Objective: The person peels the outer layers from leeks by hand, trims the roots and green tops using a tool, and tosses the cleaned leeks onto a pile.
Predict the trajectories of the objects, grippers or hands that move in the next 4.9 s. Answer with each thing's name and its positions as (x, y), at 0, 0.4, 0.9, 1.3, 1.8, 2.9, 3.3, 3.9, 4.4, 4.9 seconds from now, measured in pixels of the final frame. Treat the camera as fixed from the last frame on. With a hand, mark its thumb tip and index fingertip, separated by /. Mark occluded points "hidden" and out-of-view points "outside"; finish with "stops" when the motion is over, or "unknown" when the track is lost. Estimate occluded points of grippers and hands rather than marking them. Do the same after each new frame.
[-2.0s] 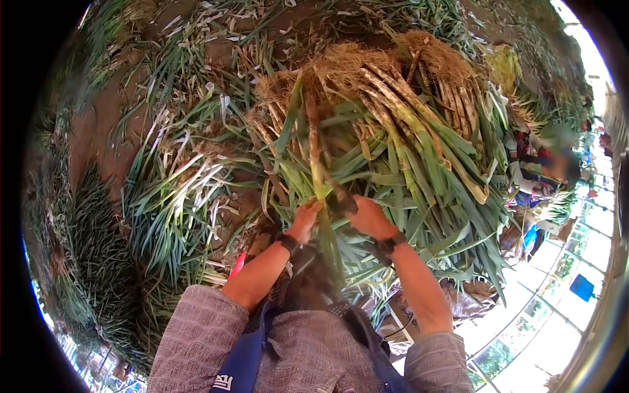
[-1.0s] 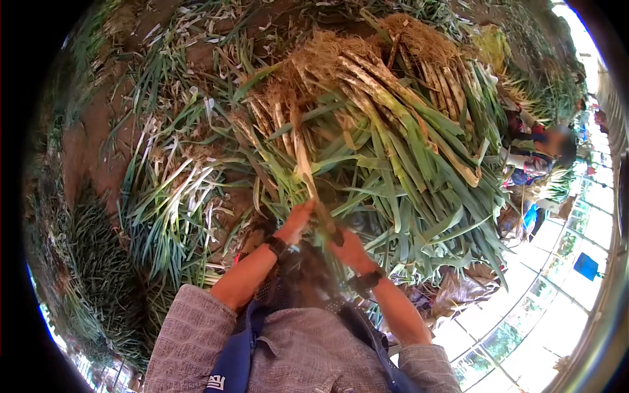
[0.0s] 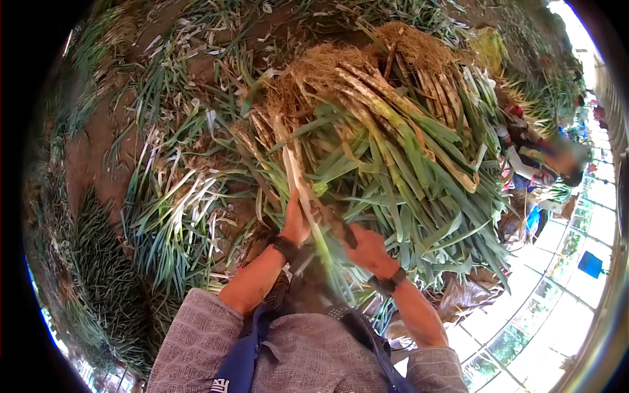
long knife with dark handle: (336, 222) (335, 212) (335, 195) (332, 209) (323, 216) (344, 216) (357, 231) (323, 145) (389, 209) (407, 203)
slender leek: (309, 211) (309, 209) (309, 211) (310, 216) (311, 220) (323, 224) (337, 245) (317, 156) (90, 127) hidden
green leaf with white sheath: hidden (330, 157) (323, 160) (323, 160) (316, 164) (318, 167) (210, 86) hidden hidden hidden
left hand: (295, 184)/(311, 195) (293, 181)/(309, 190) (297, 186)/(309, 195) (299, 190)/(309, 198) (296, 194)/(301, 197) (291, 163)/(296, 156) (169, 58)/(181, 61) (318, 154)/(321, 160) (94, 106)/(98, 115) (360, 4)/outside
right hand: (344, 240)/(351, 230) (343, 237)/(348, 224) (342, 222)/(347, 209) (344, 225)/(348, 213) (332, 233)/(337, 219) (339, 250)/(336, 227) (353, 292)/(344, 266) (307, 198)/(313, 193) (379, 230)/(383, 229) (401, 236)/(405, 249)

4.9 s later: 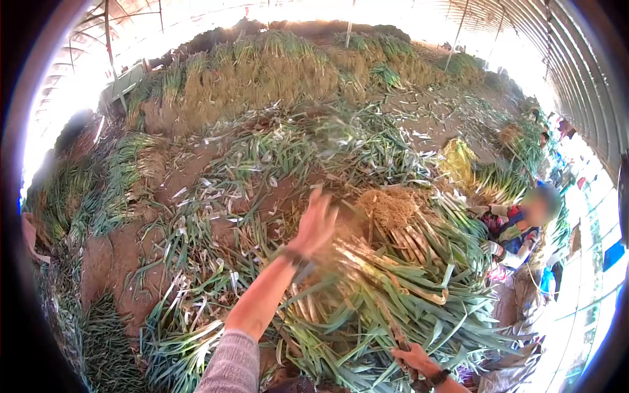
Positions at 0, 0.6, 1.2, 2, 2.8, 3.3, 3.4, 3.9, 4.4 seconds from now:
long knife with dark handle: (393, 327) (424, 346) (405, 328) (388, 343) (345, 319) (364, 329) (362, 328) (348, 303) (376, 333)
bundle of unpeeled leeks: (388, 287) (398, 286) (373, 288) (364, 304) (371, 291) stops
very thin leek: hidden hidden hidden hidden (303, 286) (266, 216) (270, 222) hidden hidden
thick leek: hidden hidden hidden hidden hidden (323, 292) (323, 292) (321, 286) (339, 316)
left hand: (334, 212)/(324, 193) (420, 264)/(407, 266) (357, 331)/(364, 316) (334, 332)/(334, 326) (317, 305)/(308, 306) (252, 247)/(254, 250) (274, 264)/(270, 263) (328, 289)/(319, 290) (347, 320)/(345, 323)
right hand: (394, 349)/(399, 358) (417, 375)/(418, 376) (401, 349)/(401, 347) (389, 364)/(394, 366) (354, 331)/(360, 325) (367, 340)/(372, 341) (365, 340)/(370, 340) (353, 318)/(359, 316) (383, 347)/(388, 343)

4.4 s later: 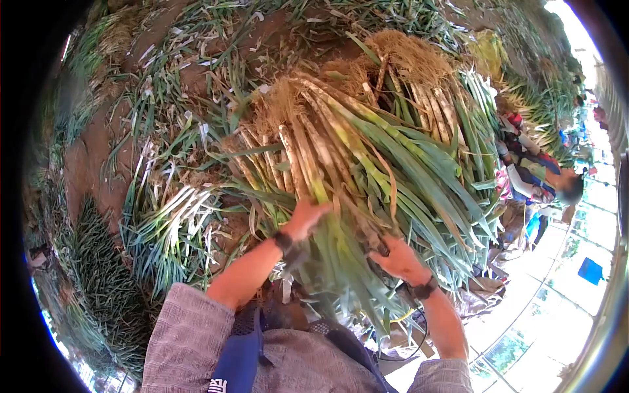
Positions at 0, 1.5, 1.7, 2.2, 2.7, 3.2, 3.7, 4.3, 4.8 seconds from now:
long knife with dark handle: (367, 227) (358, 265) (363, 273) (354, 267) (351, 267) (355, 266) (353, 275) (361, 271) (349, 251)
thick leek: (319, 195) (318, 209) (317, 209) (318, 214) (317, 217) (316, 212) (317, 209) (321, 207) (334, 253)
left hand: (330, 201)/(328, 202) (315, 215)/(322, 225) (316, 216)/(321, 220) (325, 221)/(318, 213) (312, 225)/(312, 213) (312, 221)/(307, 214) (313, 212)/(312, 211) (329, 211)/(333, 213) (340, 264)/(343, 262)
right hand: (371, 252)/(378, 245) (365, 285)/(374, 277) (367, 292)/(376, 287) (362, 288)/(370, 281) (361, 290)/(367, 282) (358, 288)/(367, 281) (360, 294)/(369, 287) (365, 293)/(373, 287) (349, 267)/(357, 260)

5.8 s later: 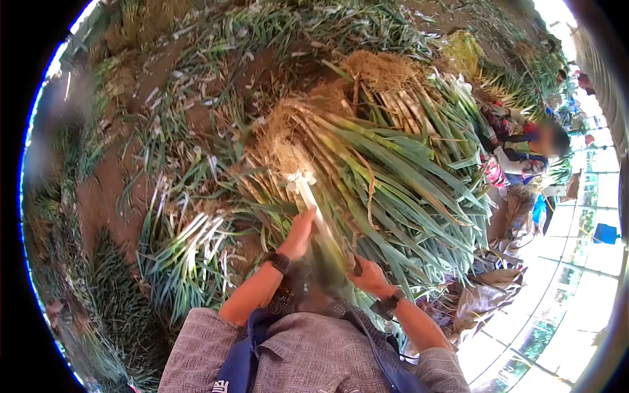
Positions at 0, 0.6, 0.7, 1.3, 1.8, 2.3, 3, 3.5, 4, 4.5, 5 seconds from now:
long knife with dark handle: (349, 255) (367, 248) (365, 249) (374, 243) (361, 244) (362, 239) (381, 225) (417, 235) (367, 263) (347, 230) (334, 184)
thick leek: (324, 234) (339, 240) (338, 240) (343, 229) (221, 152) (123, 198) hidden hidden hidden hidden hidden
pale leek peel: (300, 180) (285, 137) (257, 130) (236, 100) (226, 96) (221, 94) stops
small bunch of leeks: hidden hidden hidden hidden hidden hidden (340, 166) (347, 183) (329, 233) (323, 222) (319, 218)
left hand: (316, 207)/(325, 216) (289, 154)/(307, 160) (291, 151)/(307, 156) (333, 209)/(339, 204) (202, 125)/(217, 131) (151, 185)/(152, 186) (349, 162)/(342, 177) (351, 177)/(355, 180) (333, 225)/(330, 220) (329, 228)/(327, 226) (327, 230)/(326, 228)
right hand: (348, 271)/(351, 258) (368, 259)/(374, 251) (368, 259)/(372, 250) (370, 258)/(372, 248) (368, 277)/(372, 276) (359, 264)/(363, 261) (386, 243)/(389, 230) (421, 266)/(424, 252) (379, 286)/(384, 274) (351, 247)/(357, 233) (339, 203)/(345, 194)

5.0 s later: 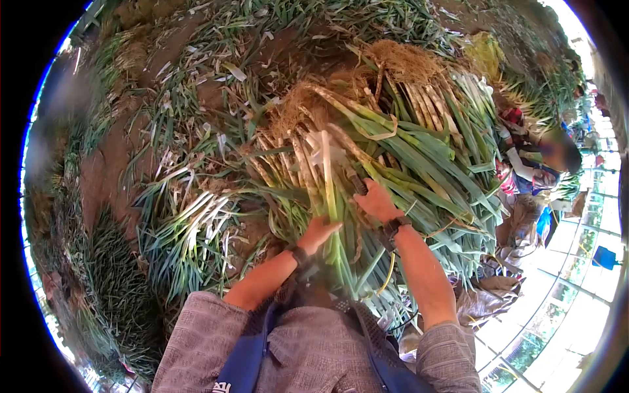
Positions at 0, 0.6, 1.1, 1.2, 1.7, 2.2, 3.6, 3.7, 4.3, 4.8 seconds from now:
long knife with dark handle: (352, 175) (358, 261) (392, 198) (399, 183) (409, 186) (413, 210) (393, 255) (393, 252) (373, 226) (430, 231)
small bunch of leeks: (332, 208) (318, 201) (327, 195) (330, 191) (347, 171) (352, 166) (355, 234) (351, 232) (348, 232) (348, 209)
left hand: (340, 221)/(338, 219) (319, 194)/(312, 191) (332, 183)/(327, 188) (340, 175)/(336, 182) (357, 155)/(357, 157) (356, 151)/(357, 149) (365, 228)/(369, 230) (362, 229)/(365, 231) (356, 229)/(360, 231) (358, 201)/(358, 202)
right hand: (356, 194)/(362, 186) (363, 276)/(367, 265) (397, 221)/(403, 210) (401, 207)/(406, 201) (415, 210)/(417, 204) (417, 228)/(416, 218) (405, 272)/(404, 257) (403, 270)/(403, 255) (385, 240)/(386, 230) (442, 251)/(442, 239)

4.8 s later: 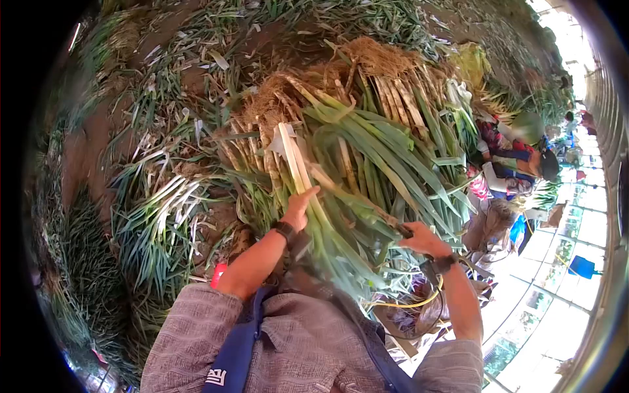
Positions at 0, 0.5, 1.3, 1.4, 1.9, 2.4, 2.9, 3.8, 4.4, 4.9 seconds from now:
long knife with dark handle: (388, 219) (373, 215) (339, 254) (328, 266) (351, 271) (345, 258) (342, 250) (349, 261) (329, 236) (321, 237)
small bunch of leeks: (307, 193) (303, 192) (294, 209) (288, 212) (290, 208) (290, 209) (297, 217) (292, 212) (292, 212) (286, 212)
left hand: (316, 185)/(317, 187) (312, 183)/(315, 185) (304, 203)/(307, 204) (300, 203)/(300, 204) (299, 203)/(297, 203) (301, 204)/(297, 207) (310, 221)/(307, 222) (303, 216)/(301, 217) (298, 216)/(296, 216) (294, 213)/(293, 212)
right hand: (400, 240)/(401, 228) (384, 236)/(387, 225) (342, 272)/(342, 259) (329, 284)/(332, 273) (360, 293)/(366, 282) (359, 275)/(364, 266) (359, 268)/(362, 261) (362, 279)/(366, 269) (339, 252)/(344, 241) (330, 251)/(335, 244)

